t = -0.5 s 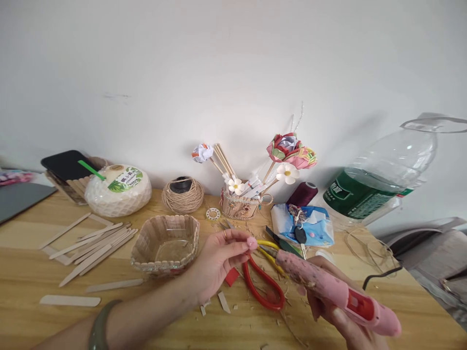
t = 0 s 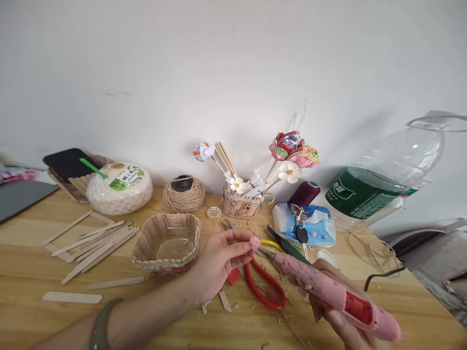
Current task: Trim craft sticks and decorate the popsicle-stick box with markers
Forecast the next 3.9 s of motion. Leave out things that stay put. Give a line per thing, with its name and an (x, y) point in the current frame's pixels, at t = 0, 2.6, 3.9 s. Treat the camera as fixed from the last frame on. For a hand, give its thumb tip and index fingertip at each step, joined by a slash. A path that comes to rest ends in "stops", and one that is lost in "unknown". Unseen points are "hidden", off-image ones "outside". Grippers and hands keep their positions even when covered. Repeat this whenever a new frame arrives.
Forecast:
pink hot glue gun: (336, 297) (373, 297) (344, 263)
pink pom-pom: (254, 243) outside outside
left hand: (256, 244)/(252, 239) (201, 193)/(214, 196) unknown
right hand: (326, 309)/(303, 297) (352, 299)/(340, 272) (346, 277)/(340, 275)

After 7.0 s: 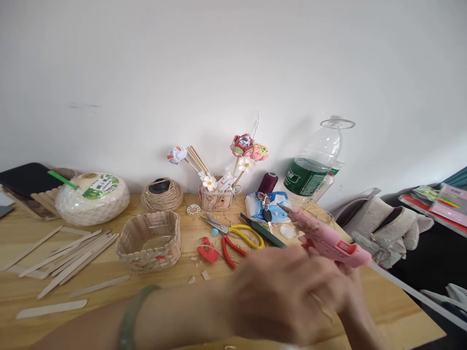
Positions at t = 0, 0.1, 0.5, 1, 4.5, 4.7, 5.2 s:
pink hot glue gun: hidden (335, 246) (320, 248) (322, 238) (343, 254) (317, 259) (312, 259)
pink pom-pom: hidden hidden hidden hidden (223, 248) (222, 253) (218, 270)
translucent glue stick: hidden (420, 291) (406, 274) (394, 267) (402, 323) (361, 324) (352, 321)
left hand: (323, 292)/(334, 285) (271, 264)/(286, 266) (229, 320)/(229, 324) (223, 332)/(232, 322) (226, 248)/(225, 247) (226, 254)/(222, 252) (225, 267)/(223, 263)

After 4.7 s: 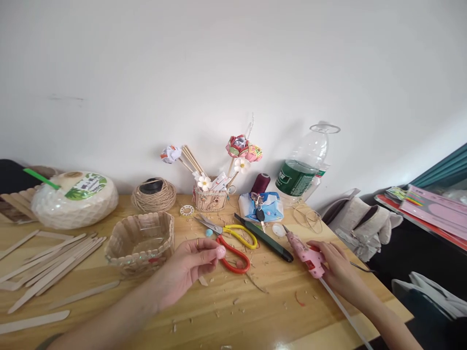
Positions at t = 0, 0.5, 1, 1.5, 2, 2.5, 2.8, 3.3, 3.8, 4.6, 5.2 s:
pink pom-pom: (220, 252) (221, 266) (209, 292) (176, 315) (197, 294) (178, 267) (164, 234) (163, 234) (157, 237) (149, 238) (150, 250)
translucent glue stick: (346, 314) (338, 311) (325, 292) stops
popsicle-stick box: (140, 243) (140, 243) (140, 243) (140, 243) (140, 243) (149, 242) (156, 243) (152, 248) (150, 250) (147, 251) (152, 259)
left hand: (223, 253)/(219, 251) (223, 266)/(220, 262) (209, 293)/(210, 292) (169, 319)/(176, 312) (115, 291)/(132, 288) (134, 253)/(142, 246) (143, 256)/(152, 243) (145, 262)/(152, 255) (142, 263)/(150, 258) (136, 261)/(145, 253) (132, 272)/(153, 243)
right hand: (318, 261)/(308, 248) (324, 256)/(317, 245) (211, 298)/(215, 289) (175, 316)/(179, 317) (190, 293)/(197, 298) (173, 269)/(179, 270) (161, 236)/(164, 236) (168, 243)/(161, 241) (168, 241)/(148, 241) (166, 253)/(150, 237) (148, 263)/(170, 219)

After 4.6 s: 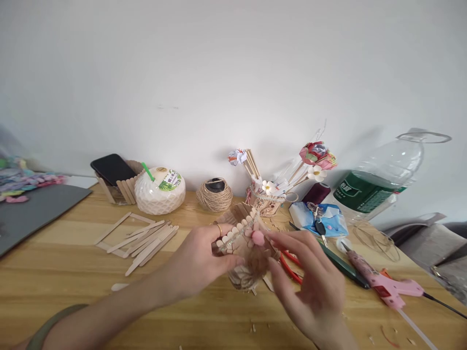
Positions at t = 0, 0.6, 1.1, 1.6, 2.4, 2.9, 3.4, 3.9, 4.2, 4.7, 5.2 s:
pink pom-pom: (258, 238) (243, 250) (237, 254) (237, 256) (236, 256) (237, 255) (237, 254) (240, 253) (238, 251) (233, 250) (232, 248)
popsicle-stick box: (243, 250) (241, 258) (238, 260) (238, 261) (238, 261) (238, 262) (238, 260) (239, 261) (237, 261) (232, 260) (230, 259)
left hand: (245, 259)/(245, 252) (239, 268)/(244, 243) (248, 260)/(241, 253) (246, 258)/(240, 259) (244, 256)/(235, 259) (243, 256)/(234, 259) (242, 255)/(232, 259) (238, 252)/(246, 254) (229, 264)/(250, 248) (240, 252)/(237, 250) (240, 250)/(235, 250)
right hand: (273, 256)/(268, 238) (242, 262)/(249, 221) (238, 267)/(246, 224) (236, 269)/(245, 224) (237, 270)/(246, 224) (237, 270)/(245, 224) (237, 269)/(245, 223) (240, 264)/(244, 223) (240, 275)/(244, 222) (239, 282)/(241, 222) (241, 281)/(240, 224)

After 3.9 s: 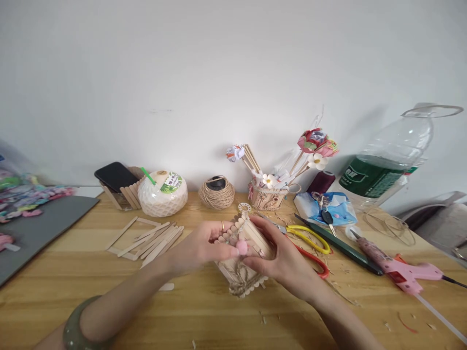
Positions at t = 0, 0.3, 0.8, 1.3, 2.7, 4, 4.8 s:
pink pom-pom: (242, 248) (240, 246) (235, 245) (234, 244) (225, 218) hidden (230, 224)
popsicle-stick box: (242, 256) (240, 256) (235, 255) (234, 255) (227, 234) (230, 257) (231, 239)
left hand: (240, 247)/(248, 248) (231, 259)/(252, 243) (241, 247)/(239, 245) (241, 245)/(238, 245) (207, 188)/(236, 197) (224, 214)/(242, 225) (234, 221)/(238, 217)
right hand: (244, 259)/(246, 219) (244, 269)/(246, 218) (243, 276)/(243, 218) (245, 275)/(242, 219) (284, 267)/(280, 279) (220, 225)/(218, 228) (261, 222)/(245, 215)

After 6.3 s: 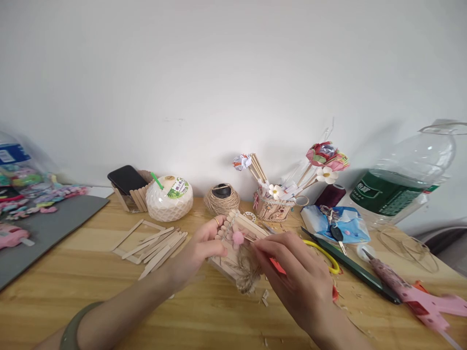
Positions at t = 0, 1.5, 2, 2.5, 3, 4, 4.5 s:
pink pom-pom: (238, 238) (229, 226) (231, 230) (230, 242) (228, 237) hidden hidden
popsicle-stick box: (237, 251) (233, 242) (232, 246) (227, 261) (229, 257) hidden hidden
small craft stick offcut: (249, 240) hidden (280, 284) (282, 279) (282, 279) hidden hidden
left hand: (231, 251)/(243, 230) (222, 237)/(233, 215) (221, 238)/(232, 229) (228, 236)/(233, 236) (232, 221)/(229, 235) unknown
right hand: (261, 246)/(253, 253) (279, 218)/(278, 223) (277, 277)/(280, 286) (305, 225)/(297, 232) (287, 208)/(287, 191) (274, 211)/(278, 194) (290, 213)/(283, 203)

